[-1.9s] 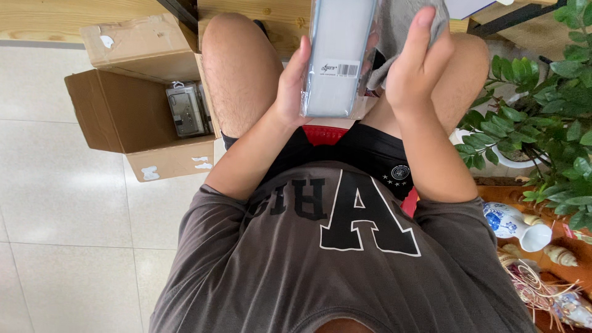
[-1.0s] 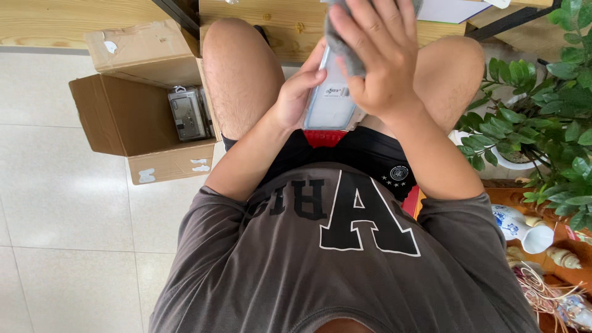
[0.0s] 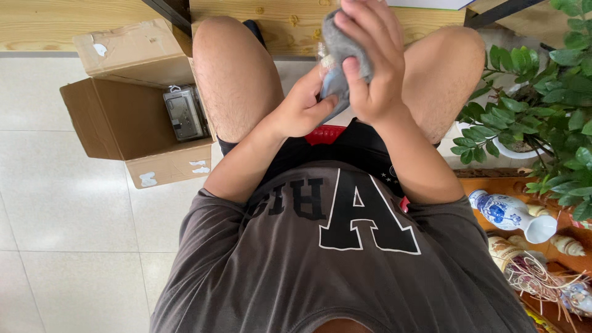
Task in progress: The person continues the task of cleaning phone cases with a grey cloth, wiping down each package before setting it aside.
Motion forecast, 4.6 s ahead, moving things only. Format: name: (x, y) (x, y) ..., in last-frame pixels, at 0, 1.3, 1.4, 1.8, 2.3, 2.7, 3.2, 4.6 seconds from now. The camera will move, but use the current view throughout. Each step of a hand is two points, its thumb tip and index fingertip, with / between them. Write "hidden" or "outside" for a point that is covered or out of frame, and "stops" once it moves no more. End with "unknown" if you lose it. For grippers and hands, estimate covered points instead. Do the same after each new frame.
grey cleaning cloth: (346, 46) (370, 66) (398, 49) (341, 43) (385, 51) (384, 61) (404, 55) (325, 119)
light blue phone case in plastic wrap: (333, 89) (326, 83) (330, 78) (319, 114) (333, 87) (322, 55) (307, 55) (302, 55)
left hand: (334, 100)/(350, 69) (326, 90)/(334, 13) (327, 87)/(329, 9) (335, 87)/(349, 84) (329, 97)/(313, 6) (314, 48)/(260, 3) (261, 49)/(318, 5) (269, 35)/(308, 11)
right hand: (354, 62)/(338, 22) (408, 51)/(387, 29) (444, 46)/(427, 27) (312, 85)/(298, 39) (395, 28)/(375, 40) (419, 47)/(401, 27) (455, 58)/(447, 31) (336, 114)/(329, 112)

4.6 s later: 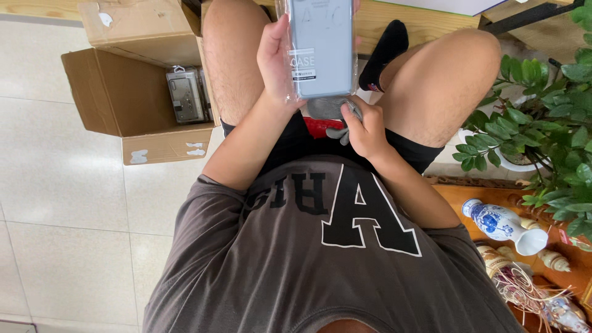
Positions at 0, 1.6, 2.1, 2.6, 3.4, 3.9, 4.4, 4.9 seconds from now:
grey cleaning cloth: (333, 113) (326, 117) (350, 89) (380, 55) (367, 57) (364, 59) (376, 58) (373, 79)
light blue phone case in plastic wrap: (322, 42) hidden outside stops
right hand: (345, 109)/(338, 106) (331, 120)/(322, 110) (378, 75)/(365, 75) (421, 46)/(396, 29) (375, 59)/(373, 49) (367, 64)/(363, 56) (380, 59)/(374, 56) (388, 65)/(382, 66)

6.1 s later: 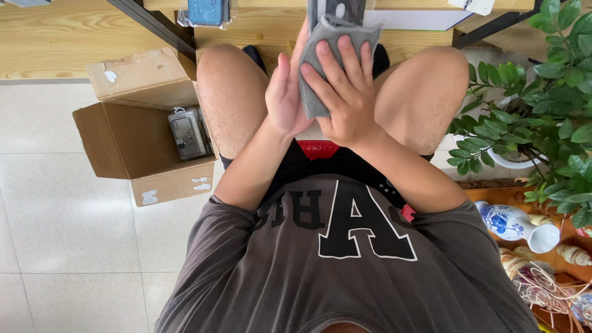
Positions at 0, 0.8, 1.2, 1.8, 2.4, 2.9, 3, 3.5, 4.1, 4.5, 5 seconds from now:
grey cleaning cloth: (335, 60) (396, 80) (361, 48) (403, 17) (339, 62) (331, 85) (340, 78) (350, 39) (373, 61) (339, 88) (329, 93)
black phone case in plastic wrap with yellow sticker: (337, 20) (321, 48) (328, 106) (351, 49) (337, 25) (310, 38) (316, 41) (322, 50) (298, 39) (299, 34) (290, 31)
left hand: (285, 58)/(319, 21) (305, 51)/(300, 5) (338, 76)/(339, 36) (339, 69)/(338, 26) (303, 54)/(314, 13) (291, 43)/(298, 12) (301, 50)/(309, 15) (311, 65)/(322, 33) (309, 59)/(297, 36) (315, 55)/(309, 41) (309, 51)/(300, 48)
right hand: (319, 99)/(305, 70) (428, 79)/(427, 56) (340, 69)/(327, 40) (390, 24)/outside (315, 113)/(303, 79) (335, 114)/(332, 85) (346, 91)/(347, 60) (352, 51)/(355, 15) (386, 50)/(375, 35) (358, 69)/(347, 59) (347, 79)/(337, 74)

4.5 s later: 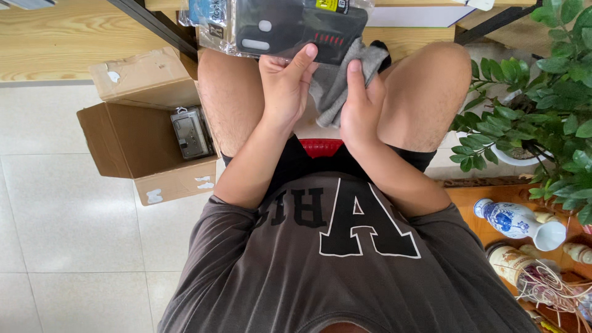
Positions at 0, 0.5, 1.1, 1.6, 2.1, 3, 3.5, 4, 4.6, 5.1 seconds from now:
grey cleaning cloth: (340, 83) (330, 88) (349, 51) (337, 51) (343, 43) (360, 42) (342, 48) (384, 59) (319, 83) (324, 49)
black phone case in plastic wrap with yellow sticker: (298, 28) (292, 25) (318, 65) (324, 93) (329, 117) (334, 87) (334, 100) (333, 71) (304, 43) (311, 112)
left hand: (315, 50)/(309, 36) (309, 46)/(300, 43) (336, 89)/(336, 31) (343, 101)/(347, 87) (344, 89)/(349, 55) (330, 91)/(341, 30) (339, 100)/(352, 65) (326, 54)/(281, 7) (260, 37)/(336, 18) (305, 69)/(317, 42)
right hand: (359, 63)/(348, 54) (348, 74)/(338, 70) (341, 92)/(334, 64) (330, 94)/(307, 64) (333, 81)/(318, 48) (361, 72)/(360, 28) (348, 61)/(338, 24) (395, 41)/(366, 25) (315, 140)/(299, 104) (308, 85)/(283, 55)

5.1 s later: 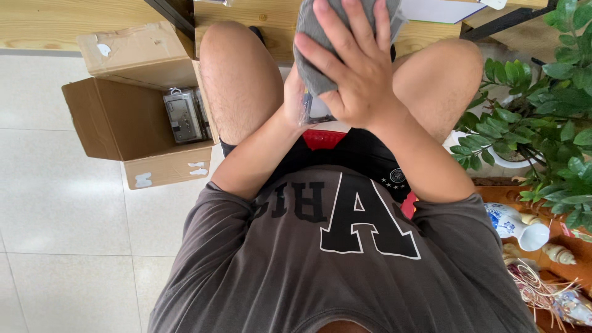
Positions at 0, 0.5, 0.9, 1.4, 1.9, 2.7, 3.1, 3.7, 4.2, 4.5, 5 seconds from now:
grey cleaning cloth: (340, 39) (397, 29) (316, 90) (344, 25) (414, 30) (388, 30) (347, 41) (406, 37) (366, 69) (382, 25) (368, 81)
black phone case in plastic wrap with yellow sticker: (316, 104) (347, 63) (323, 32) (331, 91) (349, 76) (361, 79) (331, 119) (341, 68) (347, 60) (351, 62) (321, 46)
left hand: (314, 59)/(329, 30) (318, 45)/(358, 34) (282, 24)/(345, 2) (327, 60)/(361, 40) (344, 84)/(356, 18) (343, 94)/(371, 26) (349, 94)/(362, 79) (335, 63)/(325, 5) (343, 61)/(344, 18) (360, 76)/(363, 39) (299, 23)/outside
right hand: (320, 76)/(296, 42) outside (313, 148)/(289, 108) (347, 45)/outside (456, 15)/outside (414, 13)/(393, 19) (327, 87)/(303, 52) (444, 26)/(427, 4) (364, 70)/(378, 33) (385, 33)/(383, 0) (375, 59)/(364, 43)

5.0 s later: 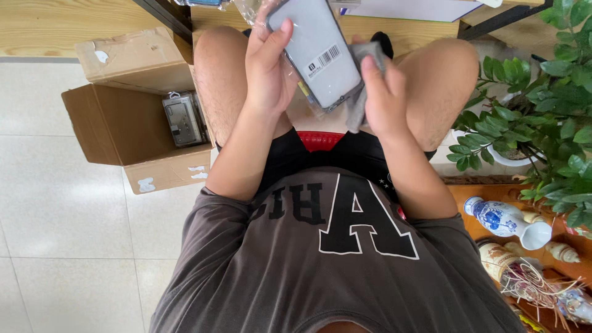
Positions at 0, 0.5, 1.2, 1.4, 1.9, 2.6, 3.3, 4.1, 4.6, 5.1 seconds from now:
grey cleaning cloth: (363, 83) (369, 78) (362, 38) (382, 31) (392, 20) (407, 5) (392, 52) (406, 40) (390, 44) (377, 44)
black phone case in plastic wrap with yellow sticker: (314, 50) (345, 37) (326, 74) (350, 65) (346, 30) (361, 50) (356, 37) (345, 15) hidden hidden
left hand: (292, 27)/(290, 3) (356, 87)/(344, 31) (349, 84)/(342, 81) (353, 91)/(358, 40) (333, 68)/(327, 8) (341, 104)/(350, 31) (364, 92)/(371, 45) (328, 6)/outside unknown
right hand: (369, 61)/(358, 45) (379, 54)/(366, 44) (343, 80)/(327, 43) (382, 33)/(375, 1) unknown

